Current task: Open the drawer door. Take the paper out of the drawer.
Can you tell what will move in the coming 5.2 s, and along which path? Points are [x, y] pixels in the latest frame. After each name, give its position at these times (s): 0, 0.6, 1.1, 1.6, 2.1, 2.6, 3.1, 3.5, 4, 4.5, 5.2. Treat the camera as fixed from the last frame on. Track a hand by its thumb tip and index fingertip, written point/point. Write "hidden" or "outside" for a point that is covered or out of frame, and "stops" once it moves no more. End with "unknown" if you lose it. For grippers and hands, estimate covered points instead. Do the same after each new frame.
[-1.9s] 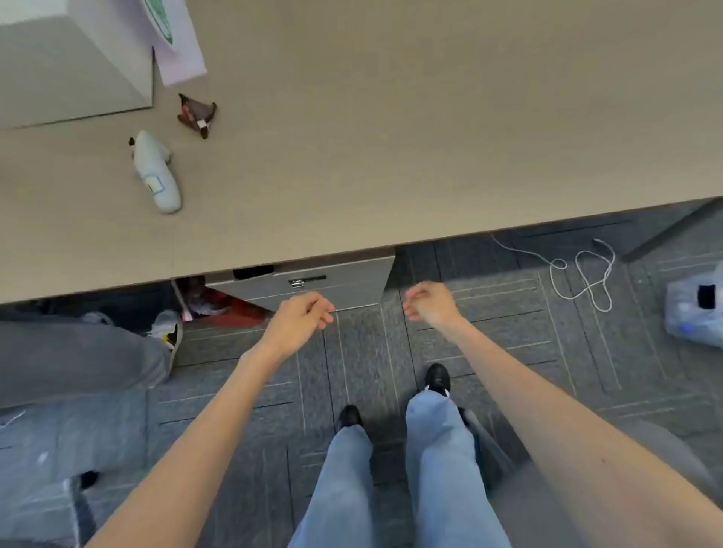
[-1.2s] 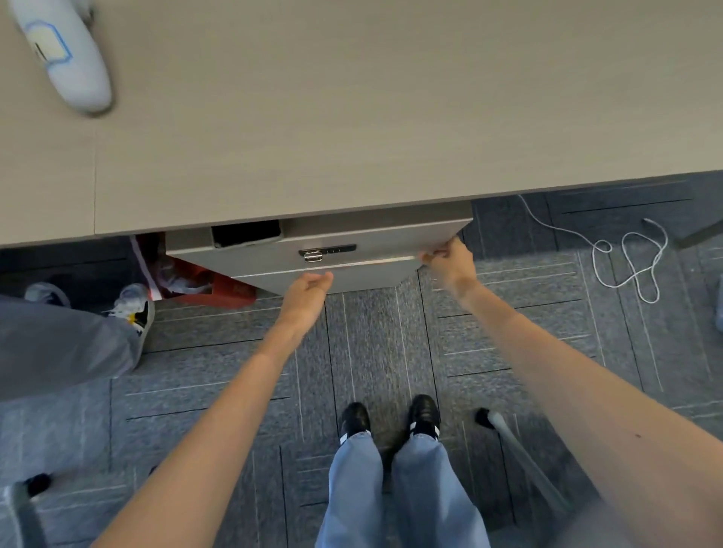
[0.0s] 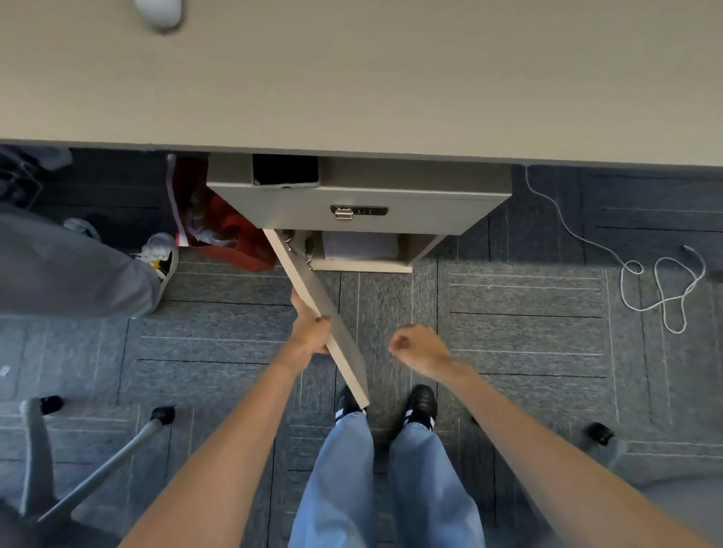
beige cabinet door: [320, 315] [280, 312] [272, 285] stops
stack of white paper: [360, 244] [360, 244] [360, 244] [360, 244] [360, 244] [356, 243] [358, 245] [358, 245] [361, 242] [370, 281] outside
left hand: [326, 320]/[307, 289] [256, 344]/[246, 301] [323, 308]/[335, 282] [343, 257]/[347, 249] [338, 238]/[324, 227] [337, 232]/[317, 225] [339, 228]/[336, 228] [343, 240]/[348, 238] [336, 228]/[332, 223] [335, 269]/[327, 258] [341, 423]/[333, 395]
right hand: [395, 346]/[388, 355] [366, 334]/[352, 336] [384, 316]/[370, 317] [387, 266]/[381, 266] [385, 239]/[402, 226] [386, 241]/[392, 221] [384, 225]/[388, 224] [379, 234]/[399, 220] [378, 234]/[383, 221] [393, 274]/[401, 262] [453, 460]/[458, 432]

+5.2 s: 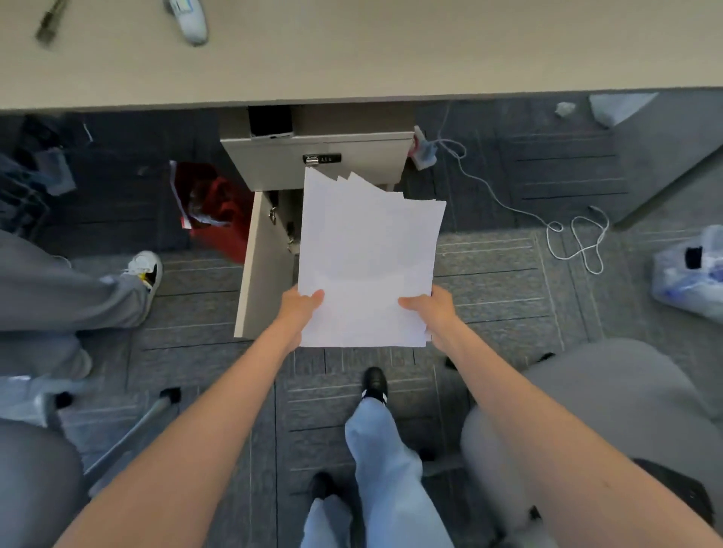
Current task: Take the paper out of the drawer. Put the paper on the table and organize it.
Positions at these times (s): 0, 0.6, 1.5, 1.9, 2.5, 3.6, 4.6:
stack of white paper: [367, 263] [417, 176] outside outside outside outside outside
left hand: [323, 292]/[316, 285] [336, 224]/[331, 204] outside outside outside outside outside
right hand: [401, 303]/[405, 294] [466, 269]/[467, 245] outside outside outside outside outside

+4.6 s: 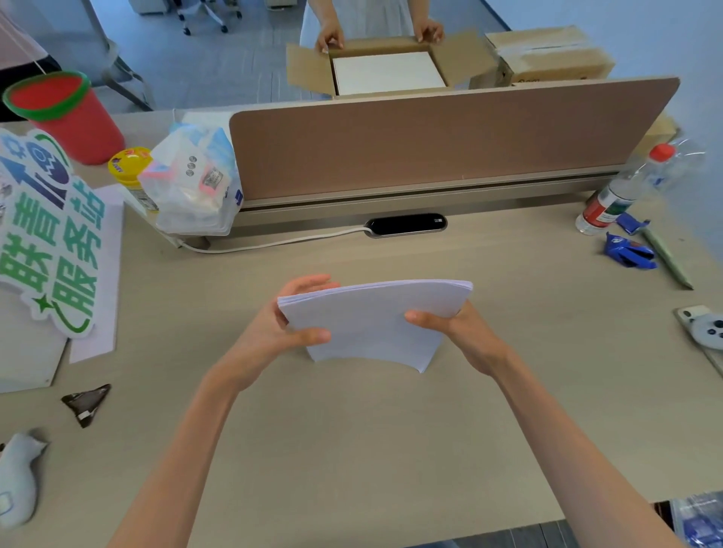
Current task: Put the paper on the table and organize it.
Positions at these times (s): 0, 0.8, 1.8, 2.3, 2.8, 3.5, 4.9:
stack of white paper: [372, 322] [372, 332] [304, 350] [293, 352] [297, 349] [295, 346] [291, 345]
left hand: [330, 335]/[331, 280] [339, 325]/[343, 307] [263, 314]/[272, 305] [260, 305]/[266, 301] [257, 298]/[246, 299] [242, 353]/[235, 353] [237, 446]/[243, 405]
right hand: [409, 316]/[407, 298] [424, 273]/[418, 275] [331, 311]/[327, 295] [323, 301]/[321, 301] [336, 299]/[343, 297] [345, 344]/[354, 339] [341, 409]/[348, 363]

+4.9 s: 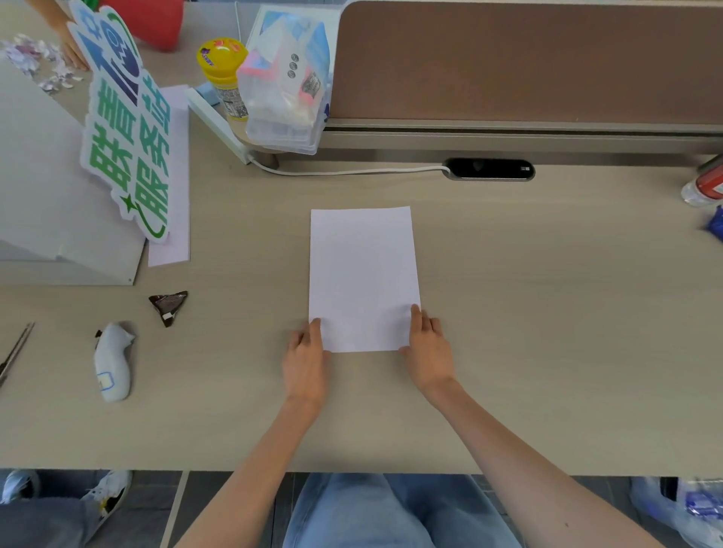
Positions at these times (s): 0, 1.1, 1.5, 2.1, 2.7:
left hand: [309, 365]/[315, 329] [349, 282]/[349, 255] [350, 280]/[349, 254] [352, 236]/[351, 219] [337, 232]/[332, 211]
right hand: [409, 347]/[420, 305] [378, 280]/[383, 255] [378, 280]/[384, 254] [375, 240]/[380, 219] [387, 240]/[394, 213]

